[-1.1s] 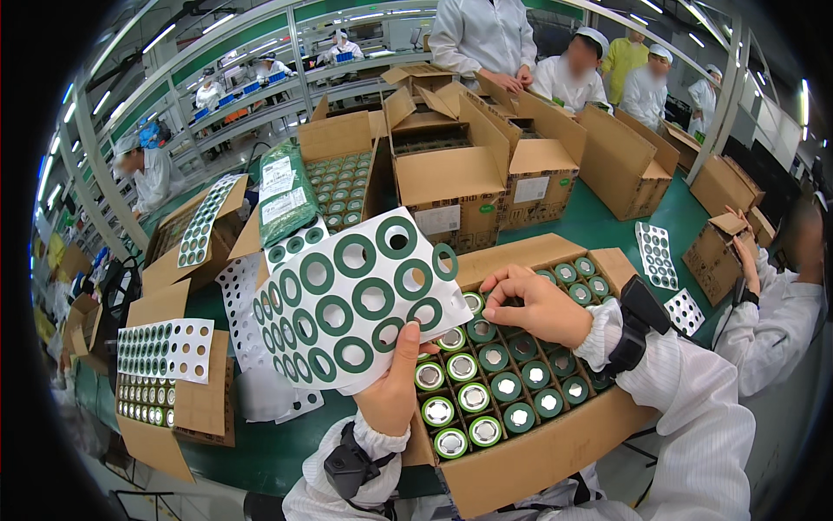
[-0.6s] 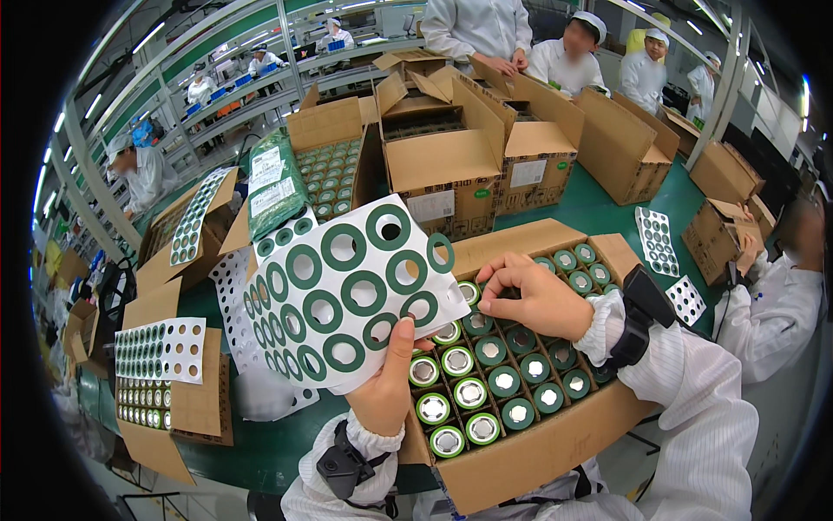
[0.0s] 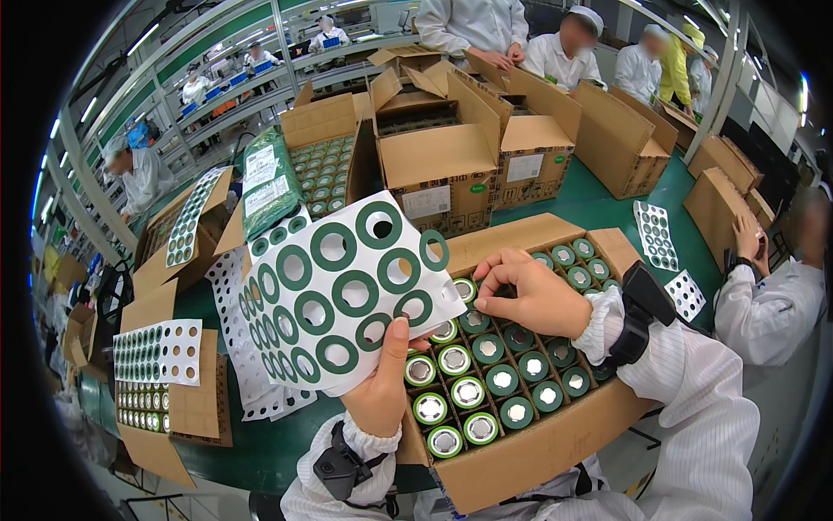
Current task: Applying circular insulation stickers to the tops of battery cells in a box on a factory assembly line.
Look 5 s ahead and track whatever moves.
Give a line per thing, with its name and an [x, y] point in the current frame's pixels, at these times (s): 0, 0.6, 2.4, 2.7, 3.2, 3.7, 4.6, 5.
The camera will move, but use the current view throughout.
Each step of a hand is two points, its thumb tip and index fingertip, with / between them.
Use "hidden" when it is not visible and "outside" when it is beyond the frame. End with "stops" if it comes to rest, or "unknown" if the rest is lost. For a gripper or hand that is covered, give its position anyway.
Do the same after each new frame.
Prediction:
green ring sticker: [433, 250] [434, 251] [440, 265] [453, 266] [454, 287] stops
green ring sticker: [379, 225] [379, 226] [382, 236] [339, 228] [346, 226] stops
left hand: [399, 324]/[396, 310] [398, 325]/[397, 308] [389, 326]/[385, 314] [364, 319]/[364, 305] [376, 321]/[371, 301] stops
right hand: [484, 308]/[490, 301] [486, 311]/[493, 303] [459, 260]/[463, 252] [460, 253]/[466, 247] [461, 279]/[470, 279] [465, 277]/[474, 284] [465, 281]/[474, 281] [469, 275]/[475, 281]

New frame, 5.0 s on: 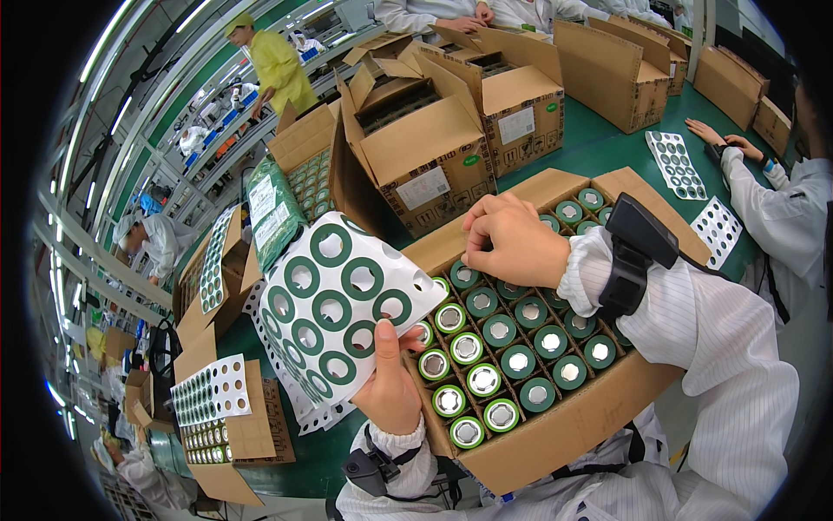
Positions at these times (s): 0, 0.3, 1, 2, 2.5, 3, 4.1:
white sheet of green ring stickers: [340, 306] [340, 306] [343, 306] [362, 299] [380, 298] [390, 290] [341, 292]
green ring sticker: [331, 245] [330, 245] [342, 242] [417, 238] [439, 225] [452, 233] [437, 261]
left hand: [380, 326]/[370, 310] [379, 326]/[375, 311] [389, 326]/[388, 313] [422, 326]/[411, 313] [449, 327]/[437, 308] [431, 325]/[410, 287] [369, 330]/[358, 311]
right hand: [475, 255]/[483, 259] [476, 254]/[481, 257] [455, 301]/[459, 281] [437, 234]/[431, 233] [472, 241]/[459, 209] [494, 232]/[488, 224] [438, 269]/[453, 263]

